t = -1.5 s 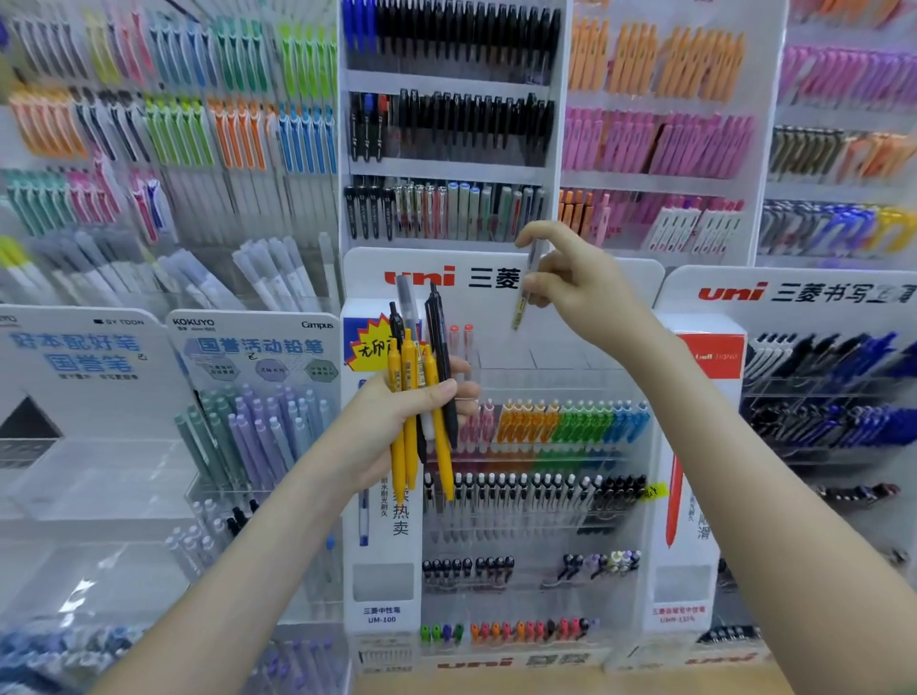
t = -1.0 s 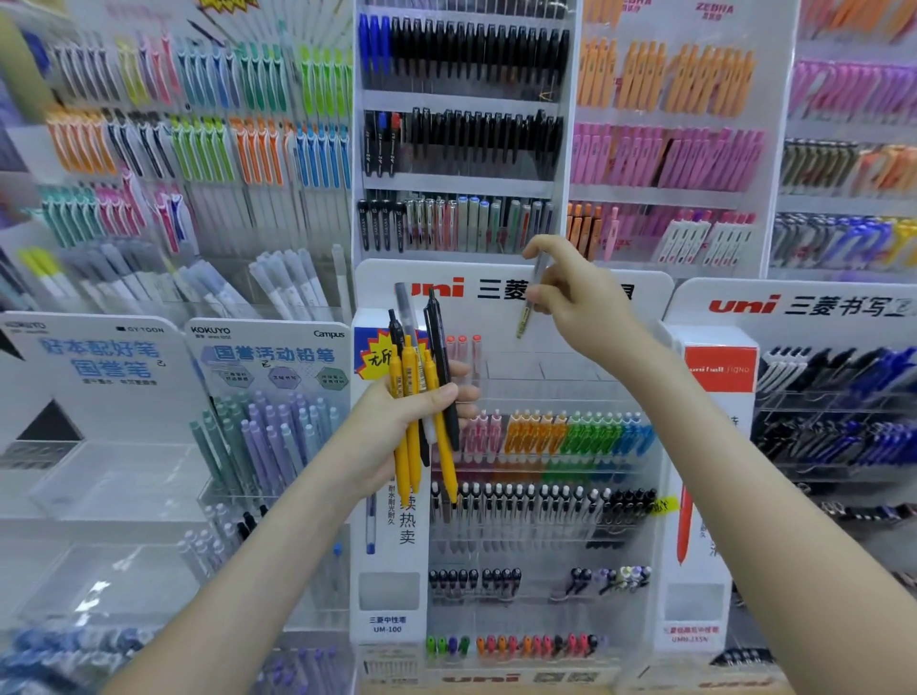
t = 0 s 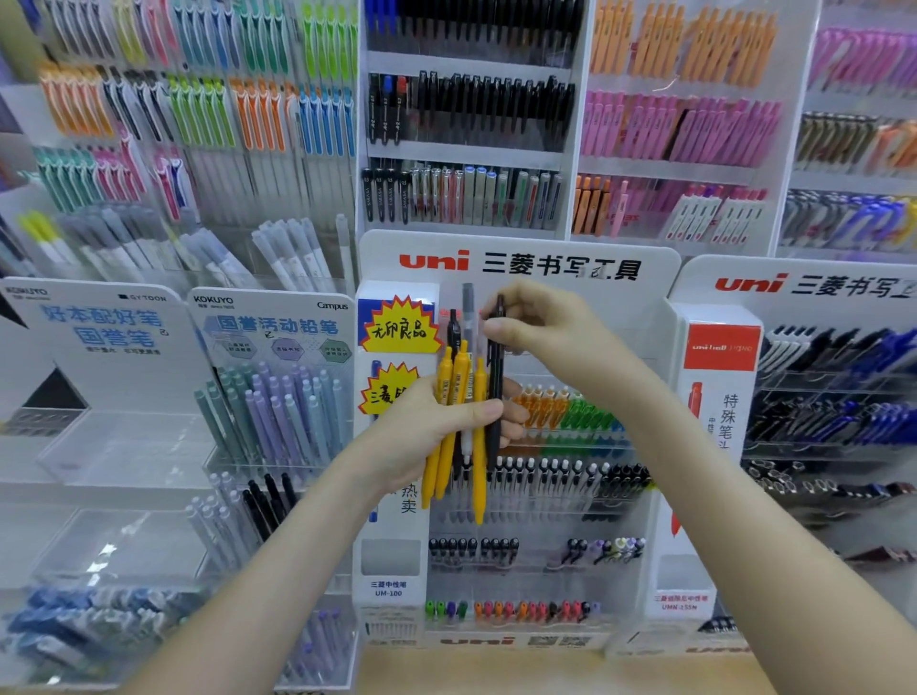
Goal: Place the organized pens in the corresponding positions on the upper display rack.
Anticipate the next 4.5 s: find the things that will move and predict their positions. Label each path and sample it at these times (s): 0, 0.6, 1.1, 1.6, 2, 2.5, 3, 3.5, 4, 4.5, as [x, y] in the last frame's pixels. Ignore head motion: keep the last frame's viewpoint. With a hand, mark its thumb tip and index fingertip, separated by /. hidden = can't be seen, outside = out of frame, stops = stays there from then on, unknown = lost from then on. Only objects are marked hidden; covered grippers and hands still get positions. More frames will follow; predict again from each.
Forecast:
bunch of yellow, black and clear pens: [460, 413] [393, 438] outside outside outside outside outside outside outside outside
black pen: [496, 380] [472, 376] [117, 438] outside outside outside outside outside hidden hidden
yellow pen: [479, 437] [415, 465] outside outside outside outside outside outside outside outside
clear pen with gray cap: [467, 365] [415, 364] outside outside outside outside outside outside outside outside
black pen: [454, 390] [395, 412] outside outside outside outside outside outside outside outside
left hand: [501, 404]/[514, 390] [443, 426]/[455, 407] [1, 526]/[26, 509] outside outside outside outside outside outside outside
right hand: [482, 323]/[481, 317] [485, 319]/[484, 318] [154, 388]/[135, 392] outside outside outside outside outside outside outside

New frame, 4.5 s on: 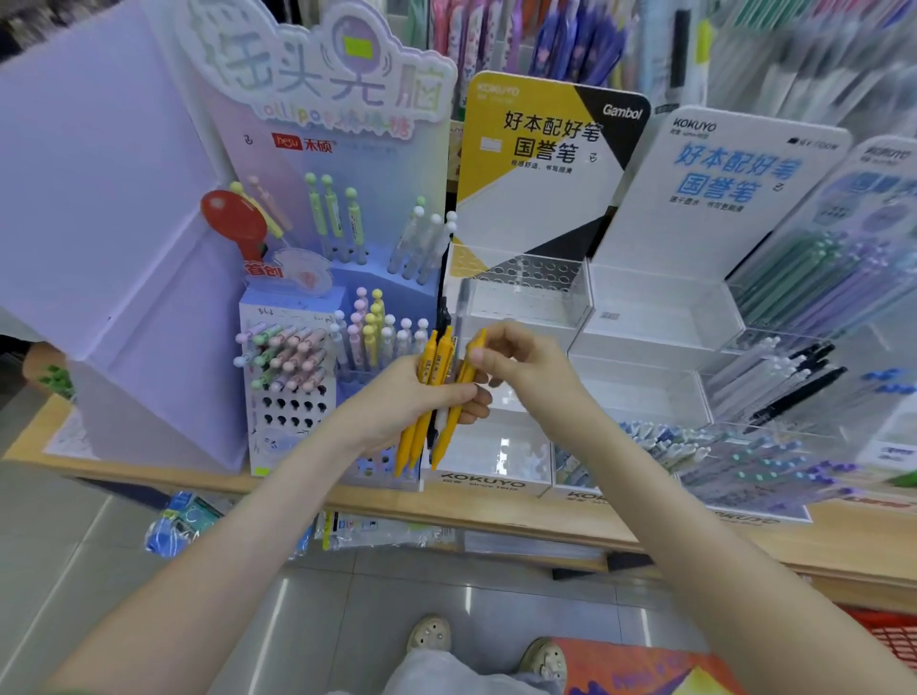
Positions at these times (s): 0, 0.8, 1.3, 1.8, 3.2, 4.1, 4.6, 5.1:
bunch of yellow, black and clear pens: [426, 394] [358, 389] [389, 386] [710, 406] outside [533, 360] [386, 391] [371, 406]
yellow pen: [460, 394] [460, 334] [447, 355] stops
clear pen with gray cap: [391, 361] [384, 351] [417, 358] [794, 379] outside hidden hidden hidden
black pen: [437, 373] [361, 370] [397, 367] [744, 397] outside [682, 285] [466, 406] [431, 416]
yellow pen: hidden hidden hidden [706, 408] outside [539, 360] [392, 388] [377, 401]
yellow pen: hidden hidden hidden [689, 415] outside [526, 370] [382, 396] [366, 411]
left hand: [473, 387]/[485, 381] [395, 369]/[403, 358] [424, 369]/[439, 365] [775, 411]/[776, 409] outside [577, 334]/[588, 328] [417, 356]/[428, 350] [397, 372]/[412, 361]
right hand: [471, 351]/[476, 350] [475, 311]/[467, 311] [449, 345]/[444, 341] [816, 344]/[813, 351] outside [680, 253]/[696, 256] [475, 400]/[466, 399] [436, 418]/[431, 412]

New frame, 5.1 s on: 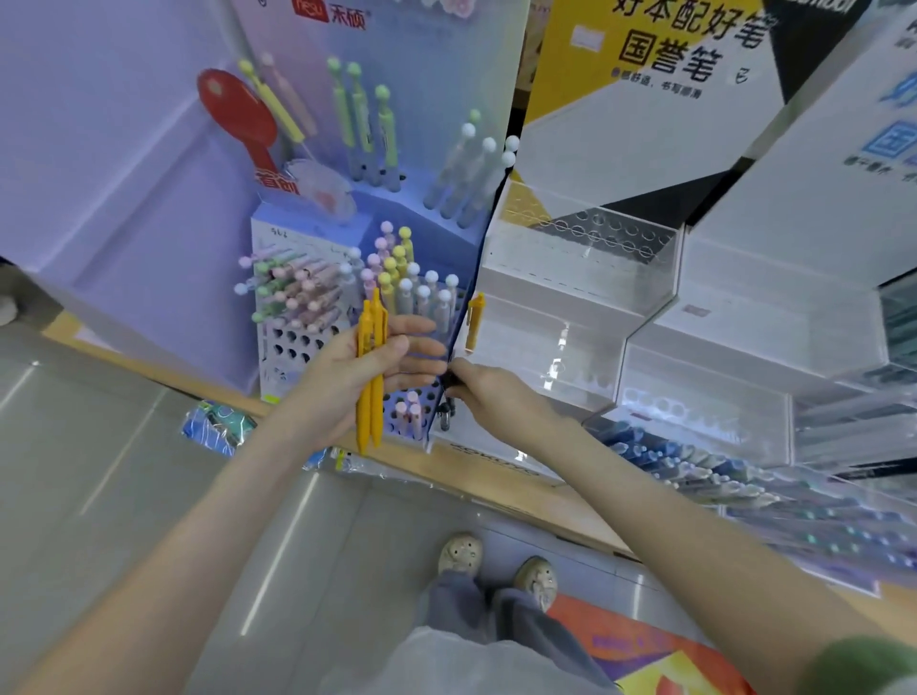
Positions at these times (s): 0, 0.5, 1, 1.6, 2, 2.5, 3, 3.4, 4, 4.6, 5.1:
bunch of yellow, black and clear pens: [371, 373] [372, 374] [431, 377] hidden hidden hidden hidden hidden hidden hidden hidden
yellow pen: [378, 368] [379, 370] [440, 376] [585, 289] [521, 280] [499, 281] [488, 285] hidden hidden hidden hidden
yellow pen: [364, 378] [365, 380] [421, 382] [400, 358] [390, 338] [390, 334] [394, 328] [483, 277] [516, 275] [494, 278] [484, 277]
left hand: [407, 338]/[429, 326] [408, 345]/[430, 333] [477, 357]/[493, 364] [456, 330]/[478, 321] [435, 304]/[457, 301] [434, 294]/[457, 290] [440, 284]/[466, 283] [523, 283]/[526, 294] [473, 318]/[490, 274] [467, 323]/[481, 268] [466, 321]/[481, 272]
right hand: [454, 386]/[451, 377] [459, 395]/[449, 384] [475, 339]/[457, 309] [624, 253]/[624, 245] [525, 268]/[531, 266] [489, 282]/[494, 279] [494, 265]/[481, 279] [504, 266]/[495, 257] [531, 254]/[535, 254] [486, 251]/[506, 253] [487, 257]/[489, 255]

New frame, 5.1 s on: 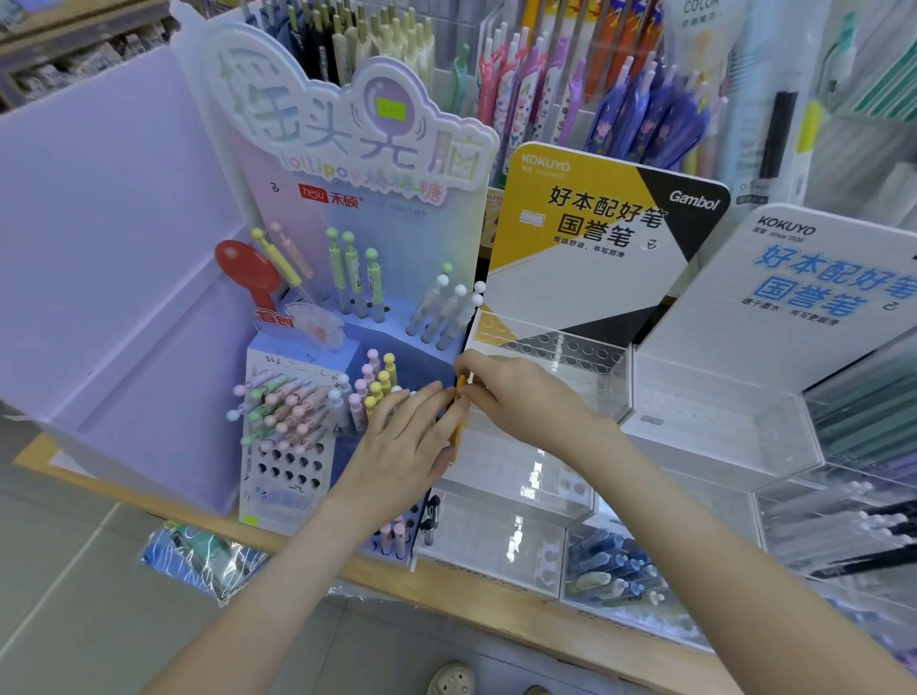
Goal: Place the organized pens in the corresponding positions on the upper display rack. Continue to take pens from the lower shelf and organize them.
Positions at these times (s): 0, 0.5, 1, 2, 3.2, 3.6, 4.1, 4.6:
left hand: [446, 436]/[458, 392] [461, 435]/[463, 387] [734, 687]/[722, 612] outside outside outside outside outside
right hand: [463, 379]/[464, 376] [486, 389]/[481, 367] outside/[757, 634] outside outside outside outside outside

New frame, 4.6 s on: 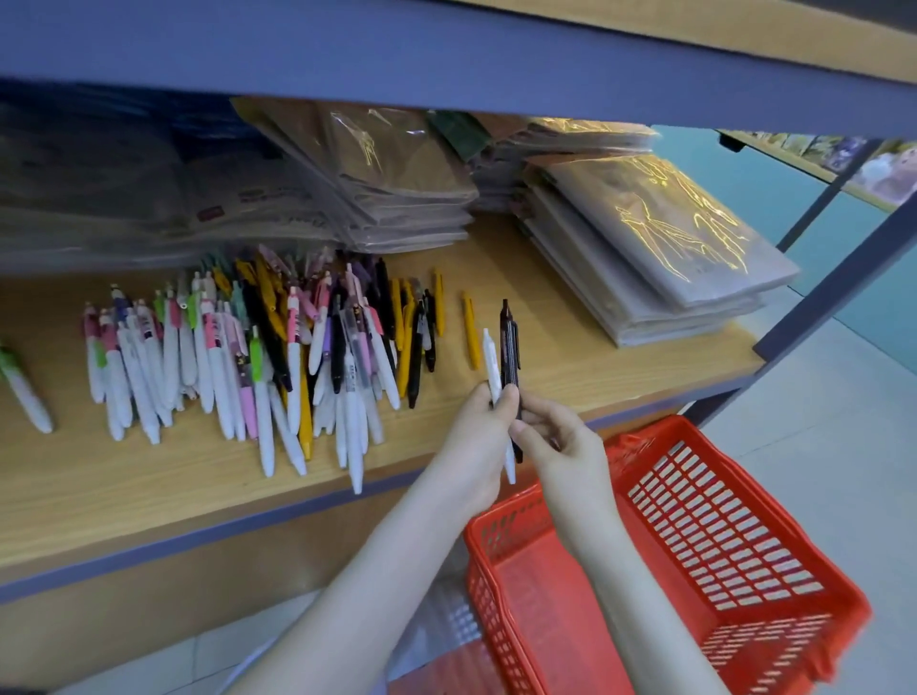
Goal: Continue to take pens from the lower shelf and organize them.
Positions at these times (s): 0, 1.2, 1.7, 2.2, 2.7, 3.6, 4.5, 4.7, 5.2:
white pen: [499, 401] [427, 400] [444, 387] [321, 393] [408, 405] [354, 388] [574, 439] [667, 456] hidden
pair of black pens: [510, 373] [441, 395] [457, 387] [331, 385] [418, 403] [366, 389] [591, 460] [676, 504] hidden
yellow pen: [470, 331] [513, 347] [455, 334] [363, 357] [433, 375] [388, 381] [591, 465] [673, 508] hidden
pair of black pens: hidden [472, 339] [472, 339] [452, 342] [499, 361] [405, 376] [616, 469] [722, 530] hidden
clear pen with gray cap: hidden [430, 322] [430, 322] [430, 322] [430, 322] [456, 324] [677, 422] [901, 448] hidden
left hand: [515, 385]/[529, 392] [466, 382]/[475, 385] [491, 373]/[490, 364] [381, 373]/[384, 341] [456, 398]/[452, 380] [407, 364]/[408, 358] [638, 495]/[630, 489] [739, 586]/[738, 579] unknown
right hand: [511, 428]/[505, 394] [515, 369]/[525, 362] [480, 401]/[473, 392] [452, 364]/[474, 326] [512, 377]/[525, 386] [471, 335]/[485, 329] [619, 503]/[646, 509] [750, 487]/[735, 469] unknown

